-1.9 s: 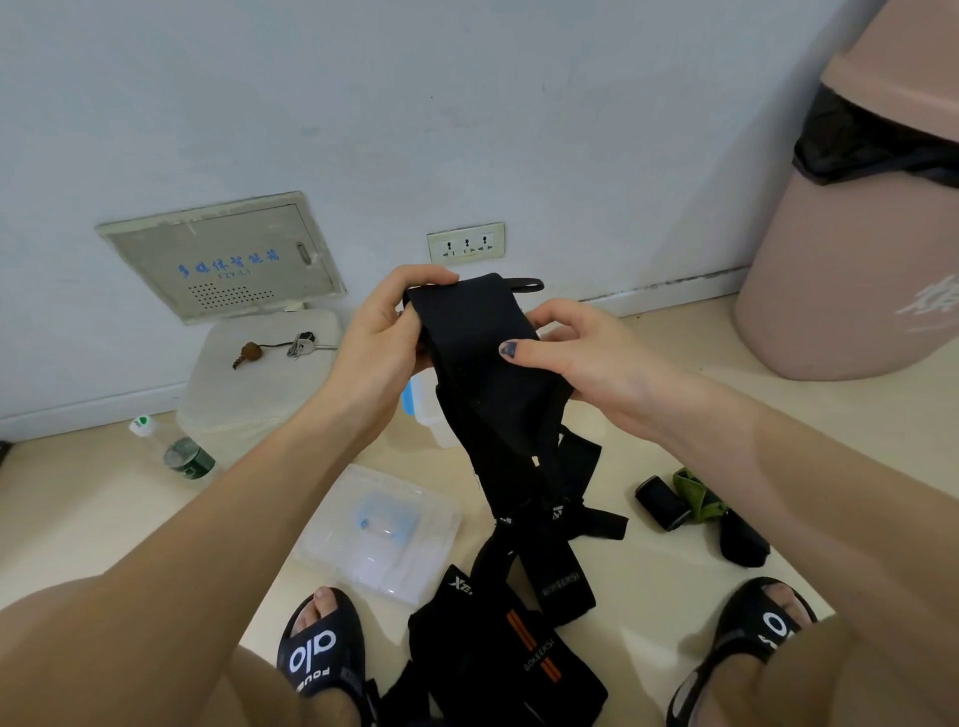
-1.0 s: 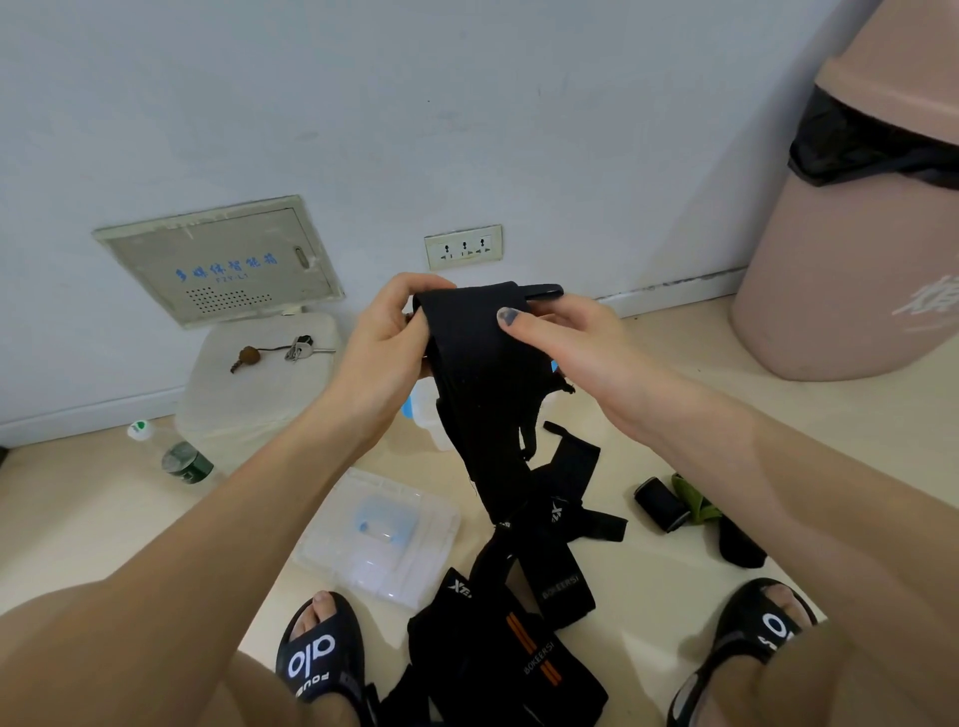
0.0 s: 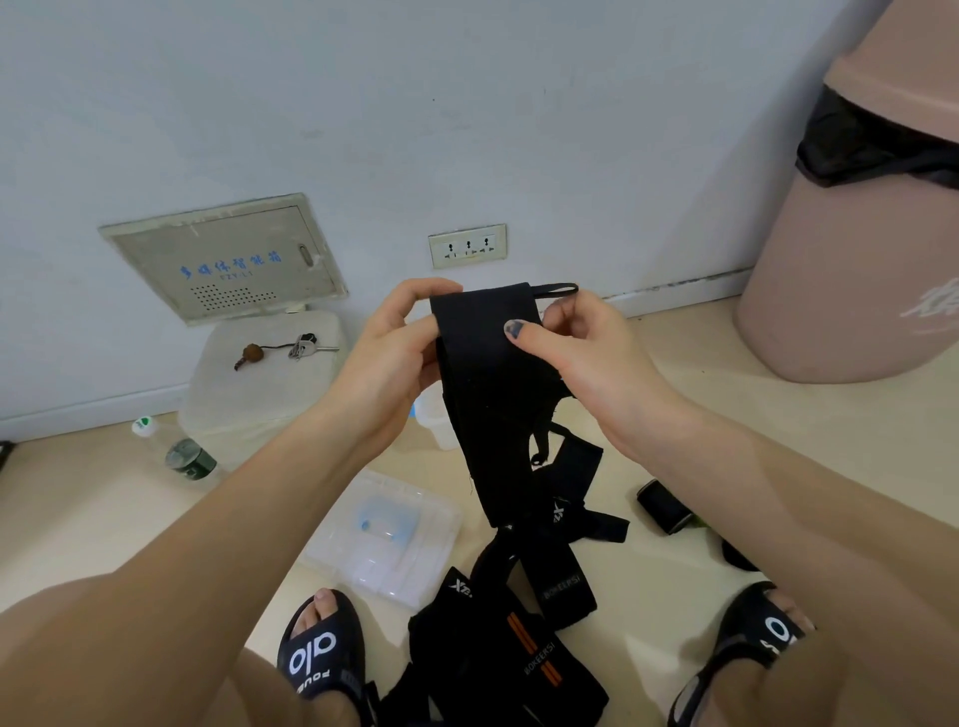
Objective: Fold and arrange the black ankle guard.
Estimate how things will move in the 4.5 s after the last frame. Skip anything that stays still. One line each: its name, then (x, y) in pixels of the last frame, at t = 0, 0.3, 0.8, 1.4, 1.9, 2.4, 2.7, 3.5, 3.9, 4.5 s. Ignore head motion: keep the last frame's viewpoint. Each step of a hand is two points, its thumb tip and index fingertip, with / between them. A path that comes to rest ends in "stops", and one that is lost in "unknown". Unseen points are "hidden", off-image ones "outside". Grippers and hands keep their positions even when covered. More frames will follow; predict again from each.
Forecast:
black wrap with yellow XUEYING lettering: (491, 378) (489, 384) (496, 387) (490, 391) (503, 396) (483, 399) (486, 399) (508, 404) stops
left hand: (455, 321)/(465, 295) (451, 329)/(452, 301) (434, 316)/(452, 318) (474, 340)/(463, 322) (482, 345)/(499, 322) (469, 343)/(485, 319) (481, 322)/(483, 318) (491, 348)/(498, 328) (488, 347)/(487, 342) (483, 330)/(493, 331)
right hand: (510, 320)/(543, 331) (505, 334)/(537, 350) (514, 348)/(540, 345) (539, 314)/(534, 317) (544, 297)/(546, 303) (518, 345)/(499, 326) (524, 356)/(493, 323) (524, 350)/(519, 335) (516, 337)/(507, 334) (522, 355)/(521, 333)

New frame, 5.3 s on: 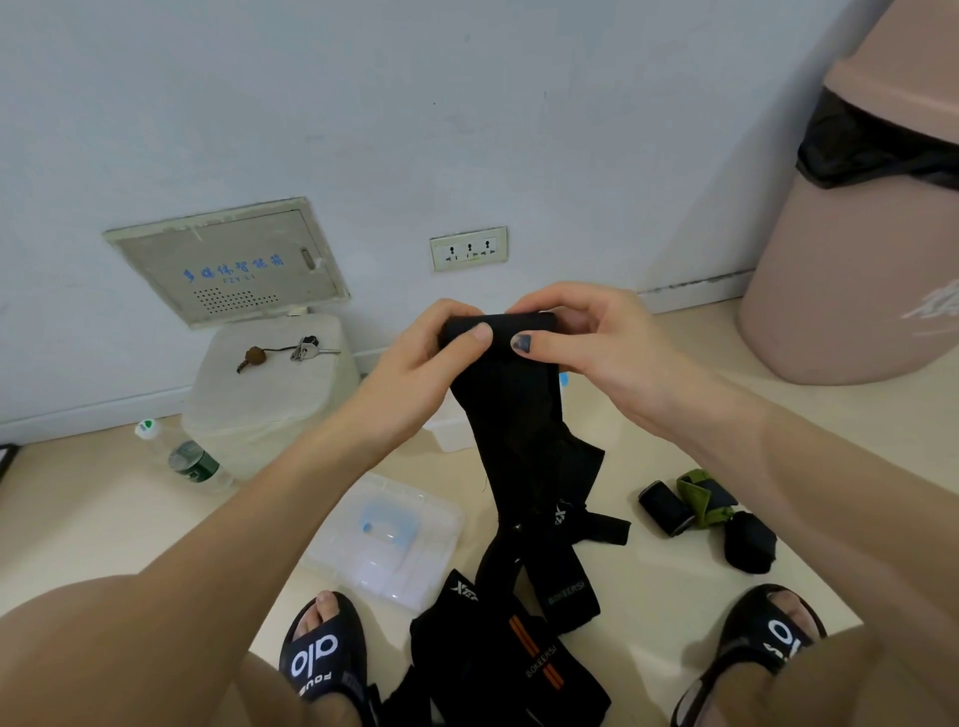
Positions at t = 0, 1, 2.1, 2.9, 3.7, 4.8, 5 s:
black wrap with yellow XUEYING lettering: (509, 397) (506, 391) (507, 393) (509, 391) (516, 400) (509, 375) (504, 380)
left hand: (490, 325)/(494, 329) (489, 353)/(494, 328) (482, 335)/(487, 338) (486, 321)/(497, 326) (503, 343)/(503, 325) (490, 327)/(487, 308) (484, 301)/(491, 304)
right hand: (520, 344)/(512, 322) (522, 343)/(510, 319) (512, 353)/(507, 321) (517, 349)/(505, 313) (582, 260)/(552, 280) (506, 296)/(506, 309) (503, 305)/(502, 304)

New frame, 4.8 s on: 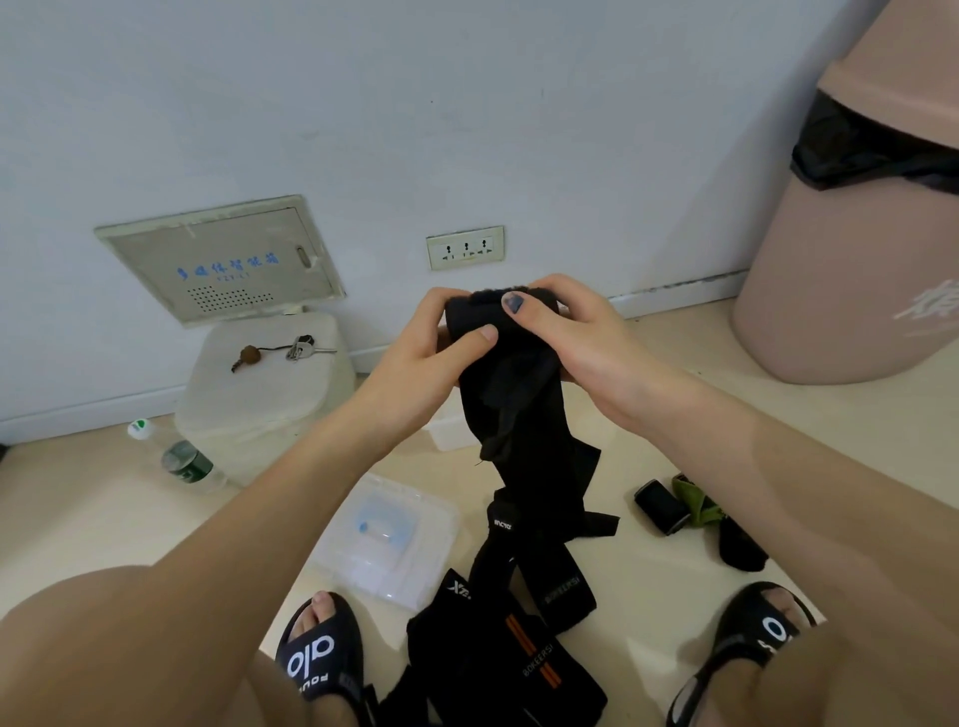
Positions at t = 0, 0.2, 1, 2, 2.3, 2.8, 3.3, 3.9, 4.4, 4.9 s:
left hand: (490, 326)/(487, 308) (484, 301)/(491, 303) (483, 300)/(490, 299) (477, 304)/(485, 306) (482, 320)/(484, 307) (482, 348)/(484, 304) (490, 319)/(492, 318) (494, 321)/(487, 296) (486, 323)/(485, 308) (501, 325)/(486, 306)
right hand: (506, 296)/(507, 308) (503, 305)/(502, 304) (509, 305)/(501, 296) (502, 322)/(503, 305) (504, 335)/(507, 294) (507, 326)/(505, 307) (501, 357)/(508, 293) (510, 311)/(502, 300) (509, 348)/(500, 305) (517, 307)/(509, 310)

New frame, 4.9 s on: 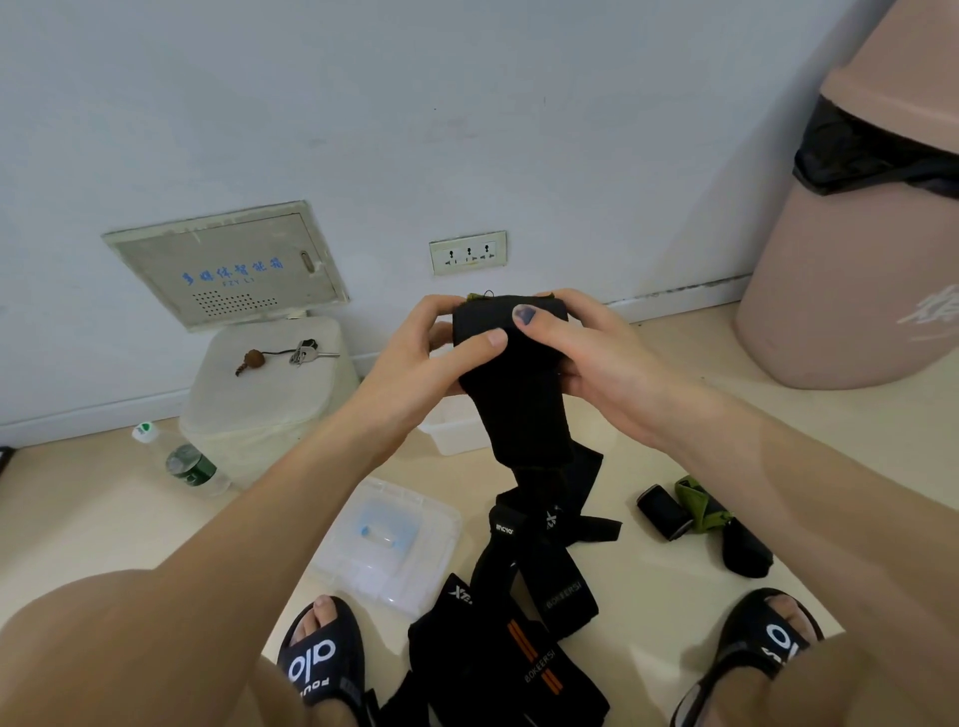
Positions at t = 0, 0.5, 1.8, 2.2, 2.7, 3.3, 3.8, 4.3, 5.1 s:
black wrap with yellow XUEYING lettering: (512, 364) (510, 368) (485, 337) (473, 339) (476, 342) (519, 385) (536, 386) (540, 393) (560, 425)
left hand: (501, 331)/(487, 311) (489, 326)/(497, 320) (466, 317)/(463, 306) (461, 343)/(441, 318) (483, 370)/(458, 346) (498, 402)/(523, 361) (521, 348)/(544, 360) (537, 384)/(543, 372) (577, 455)/(592, 400)
right hand: (517, 313)/(510, 315) (514, 335)/(516, 300) (491, 432)/(480, 399) (503, 388)/(500, 391) (517, 353)/(511, 353) (531, 328)/(519, 345) (527, 305)/(547, 341) (533, 327)/(537, 360) (553, 395)/(531, 408)

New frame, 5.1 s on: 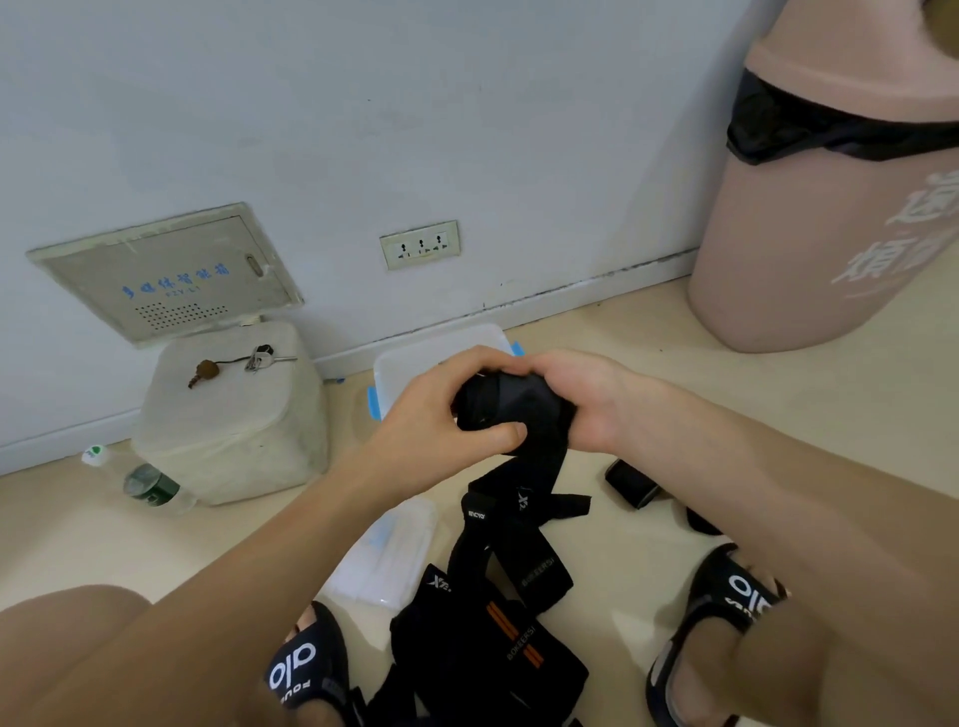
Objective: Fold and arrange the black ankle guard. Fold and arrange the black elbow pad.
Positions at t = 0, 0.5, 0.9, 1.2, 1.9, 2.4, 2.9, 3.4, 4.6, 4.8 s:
black wrap with yellow XUEYING lettering: (512, 405) (591, 438) (600, 469) (646, 491) (639, 522) (660, 532) stops
black strap with small white logo: (474, 537) (474, 537) (474, 537) (474, 533) (475, 526) (472, 527) (443, 541) (429, 531) (409, 536) (381, 540)
black strap with grey lettering: (535, 567) (535, 567) (535, 567) (535, 567) (535, 567) (536, 576) (573, 576) (578, 570) (582, 550) (607, 546)
black XTEP wrap with thumb loop: (527, 487) (527, 487) (527, 487) (527, 487) (527, 487) (527, 487) (527, 487) (510, 523) (490, 522) (481, 525)
left hand: (520, 430)/(530, 375) (583, 436)/(587, 411) (615, 471)/(594, 438) (541, 519)/(534, 490) (468, 557)/(443, 538) (476, 566)/(461, 561) (424, 538)/(419, 537) (414, 503)/(411, 514) (393, 512)/(378, 517) (346, 506)/(341, 509)
right hand: (499, 376)/(480, 390) (605, 402)/(579, 376) (599, 506)/(610, 461) (633, 510)/(661, 485) (638, 530)/(654, 505) (505, 522)/(514, 504) (539, 559)/(539, 546) (538, 532)/(543, 538) (551, 509)/(557, 519) (584, 482)/(588, 491)

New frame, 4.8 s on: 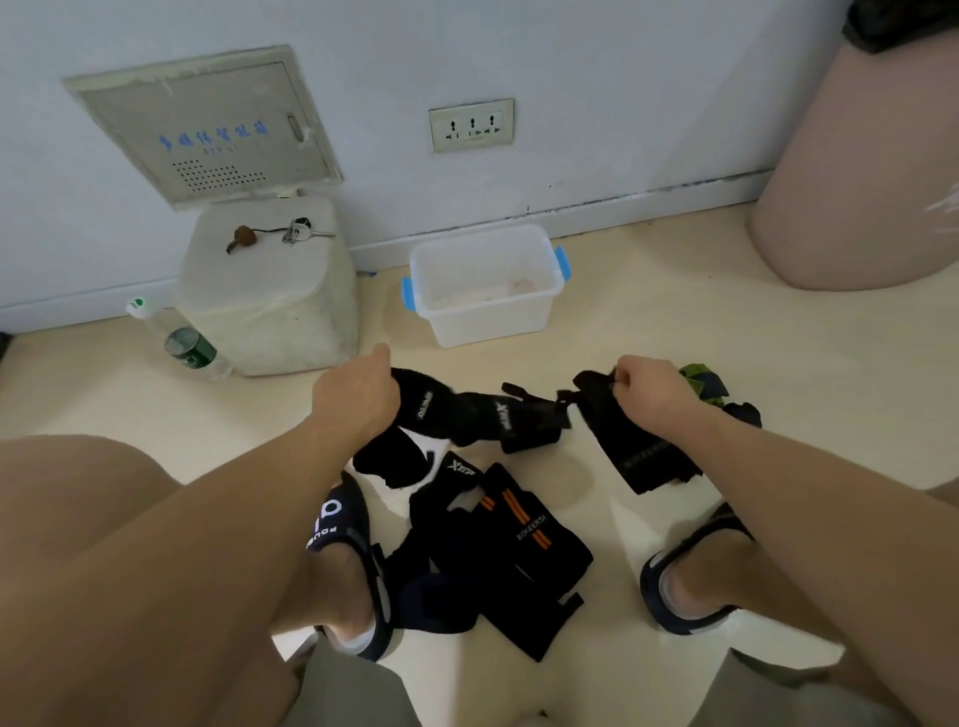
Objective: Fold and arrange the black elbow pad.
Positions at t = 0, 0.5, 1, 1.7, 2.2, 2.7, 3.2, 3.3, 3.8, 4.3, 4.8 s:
black strap with small white logo: (412, 412) (403, 425) (380, 443) (384, 450) stops
black strap with grey lettering: (632, 445) (616, 445) (611, 448) (603, 453) stops
black XTEP wrap with thumb loop: (506, 418) (471, 444) (465, 445) (465, 445) (522, 422) (534, 436) stops
black XTEP support guard: (450, 495) (450, 495) (450, 495) (449, 522) (464, 484) (472, 437) (494, 334) (500, 327) (515, 307) (473, 295) (505, 288)
left hand: (382, 371)/(377, 373) (377, 404)/(375, 404) (365, 432)/(360, 404) (441, 494)/(431, 468) (428, 462)/(437, 451) (447, 383)/(462, 383) (464, 270)/(487, 261) (464, 267)/(490, 256) (494, 331)/(502, 251) (449, 266)/(459, 268) (446, 301)/(492, 243)
right hand: (621, 380)/(624, 388) (606, 390)/(609, 399) (603, 410)/(610, 420) (488, 495)/(483, 492) (503, 365)/(508, 383) (484, 361)/(484, 375) (504, 260)/(496, 267) (510, 273)/(503, 280) (508, 266)/(499, 236) (488, 259)/(491, 255) (489, 265)/(467, 210)

